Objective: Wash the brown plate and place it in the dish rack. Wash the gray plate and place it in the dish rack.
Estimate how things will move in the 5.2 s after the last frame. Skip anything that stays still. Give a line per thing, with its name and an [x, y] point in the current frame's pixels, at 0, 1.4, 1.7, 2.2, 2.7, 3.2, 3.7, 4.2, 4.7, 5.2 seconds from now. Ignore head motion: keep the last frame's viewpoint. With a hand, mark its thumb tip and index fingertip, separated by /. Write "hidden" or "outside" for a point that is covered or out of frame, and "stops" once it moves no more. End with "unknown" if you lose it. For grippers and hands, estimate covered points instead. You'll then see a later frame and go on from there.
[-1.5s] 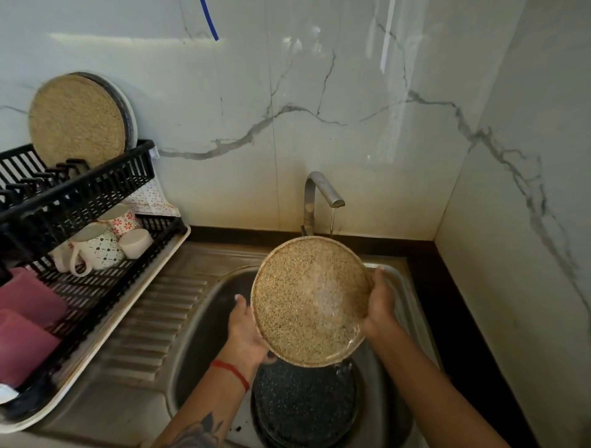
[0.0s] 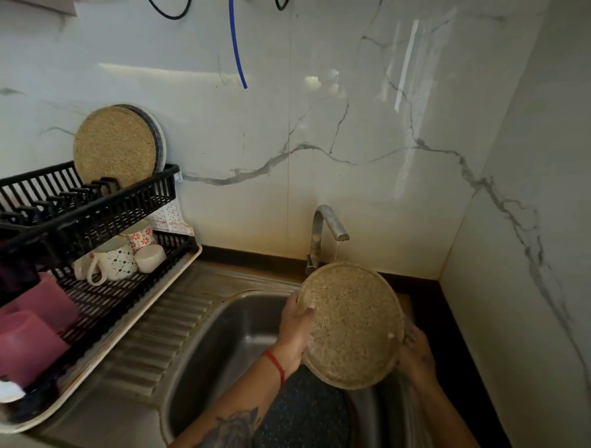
brown speckled plate: [351, 325] [128, 114] [89, 120] [99, 142] [103, 155] stops
left hand: [314, 303]/[308, 289] [59, 124]/[54, 88] [34, 125]/[31, 104] [54, 150]/[50, 130] [78, 165]/[77, 151] [134, 182]/[152, 163] [238, 311]/[247, 293] [278, 435]/[260, 397] [267, 420]/[250, 410] [260, 438]/[244, 433]
right hand: [387, 331]/[402, 316] [181, 137]/[188, 119] [135, 134]/[140, 122] [136, 155]/[141, 143] [129, 165]/[140, 141] [174, 187]/[183, 164] [299, 326]/[304, 306] [317, 430]/[341, 391] [323, 423]/[339, 407] [336, 438]/[345, 430]

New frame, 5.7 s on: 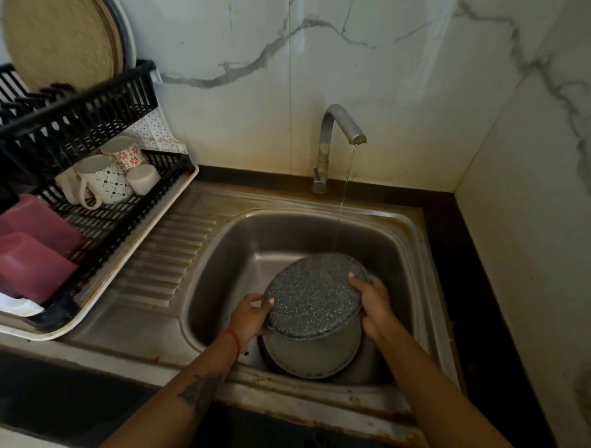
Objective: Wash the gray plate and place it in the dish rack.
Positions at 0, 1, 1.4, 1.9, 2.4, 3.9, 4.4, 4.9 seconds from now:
gray speckled plate: [315, 297] [339, 194] [329, 192] [327, 194] [327, 196] [339, 208] [342, 204] [337, 204]
left hand: [273, 299]/[267, 298] [290, 204]/[302, 210] [270, 188]/[292, 204] [268, 195]/[286, 199] [265, 192]/[276, 200] [277, 195]/[285, 195] [279, 198]/[281, 194] [266, 196]/[275, 197]
right hand: [346, 275]/[349, 273] [307, 229]/[311, 196] [352, 242]/[342, 219] [354, 250]/[352, 222] [347, 240]/[333, 221] [335, 264]/[319, 239] [355, 254]/[345, 219] [351, 242]/[339, 222]

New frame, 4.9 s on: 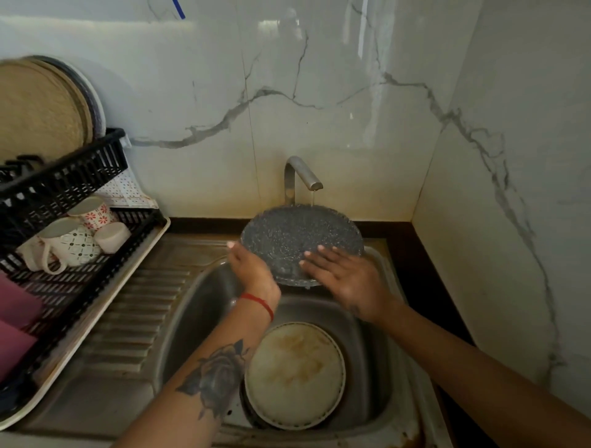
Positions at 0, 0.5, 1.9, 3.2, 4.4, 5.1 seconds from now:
gray speckled plate: [301, 246] [305, 256] [286, 251] [312, 270] [299, 256] [299, 265]
left hand: [237, 243]/[247, 243] [245, 257]/[254, 252] [231, 242]/[246, 238] [257, 245]/[283, 255] [250, 258]/[268, 257] [242, 269]/[269, 268]
right hand: [321, 278]/[307, 261] [296, 306]/[280, 283] [319, 294]/[308, 265] [307, 254]/[315, 230] [320, 229]/[339, 207] [356, 236]/[346, 242]

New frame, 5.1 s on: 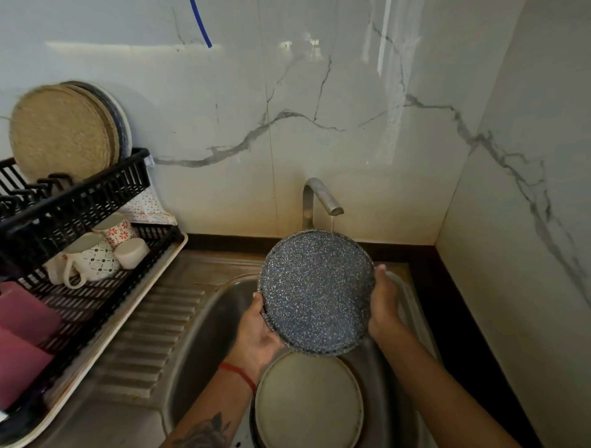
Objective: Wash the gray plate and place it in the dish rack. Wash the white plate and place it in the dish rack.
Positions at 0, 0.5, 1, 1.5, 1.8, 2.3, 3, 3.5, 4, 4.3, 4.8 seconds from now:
gray speckled plate: [317, 292] [326, 307] [333, 294] [344, 313] [323, 295] [279, 257] [2, 94] [42, 130] [57, 149] [57, 144] [57, 144]
left hand: [257, 294]/[285, 294] [277, 279]/[288, 276] [276, 293]/[299, 299] [302, 305]/[294, 299] [287, 297]/[264, 283] [227, 272]/[197, 236] outside outside [8, 159]/[3, 139] [30, 158]/[40, 135] [168, 244]/[185, 224]
right hand: [378, 264]/[366, 268] [375, 297]/[366, 287] [376, 255]/[378, 239] [392, 292]/[398, 284] [379, 290]/[379, 293] [323, 265]/[338, 255] [77, 122]/[68, 88] [94, 152]/[93, 123] [84, 165]/[99, 128] [81, 155]/[96, 126] [232, 264]/[231, 249]

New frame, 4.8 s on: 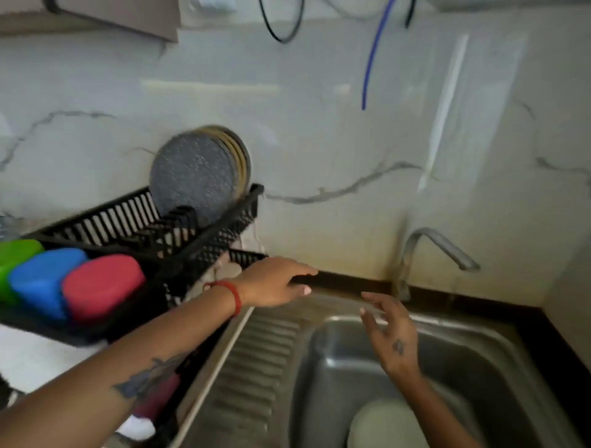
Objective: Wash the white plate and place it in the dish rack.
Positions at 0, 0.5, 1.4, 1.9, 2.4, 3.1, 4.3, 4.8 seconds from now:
white plate: [388, 428] [388, 428] outside [389, 367] [417, 321] [436, 313] [436, 332] [428, 320]
left hand: [311, 284]/[319, 265] outside/[372, 418] outside/[349, 427] [378, 349]/[395, 358] [377, 323]/[391, 327] [385, 308]/[406, 324] [374, 322]/[371, 319] [395, 327]/[377, 321]
right hand: [360, 310]/[361, 294] outside/[447, 430] [447, 447]/outside [410, 395]/[398, 376] [463, 346]/[463, 308] [422, 380]/[405, 339] [455, 388]/[433, 340] [435, 389]/[423, 348]

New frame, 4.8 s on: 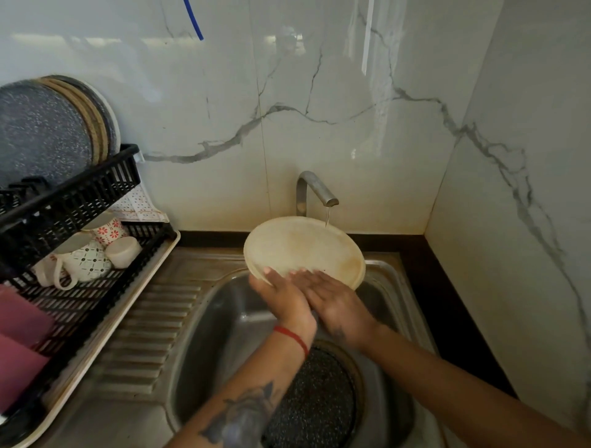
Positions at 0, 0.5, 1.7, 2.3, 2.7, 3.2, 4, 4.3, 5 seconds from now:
white plate: [304, 258] [302, 271] [301, 267] [323, 283] [327, 273] [318, 269] [307, 258] [293, 264] [311, 300]
left hand: [264, 268]/[255, 266] [250, 265]/[247, 261] [255, 272]/[252, 268] [260, 283]/[278, 287] [273, 277]/[297, 276] [264, 267]/[289, 269] [252, 258]/[277, 261] [238, 258]/[258, 255] [291, 320]/[303, 327]
right hand: [307, 317]/[292, 283] [298, 325]/[282, 295] [300, 331]/[282, 297] [288, 301]/[281, 269] [313, 250]/[334, 222] [306, 242]/[313, 214] [262, 304]/[257, 269] [336, 331]/[313, 305] [332, 276]/[334, 259]

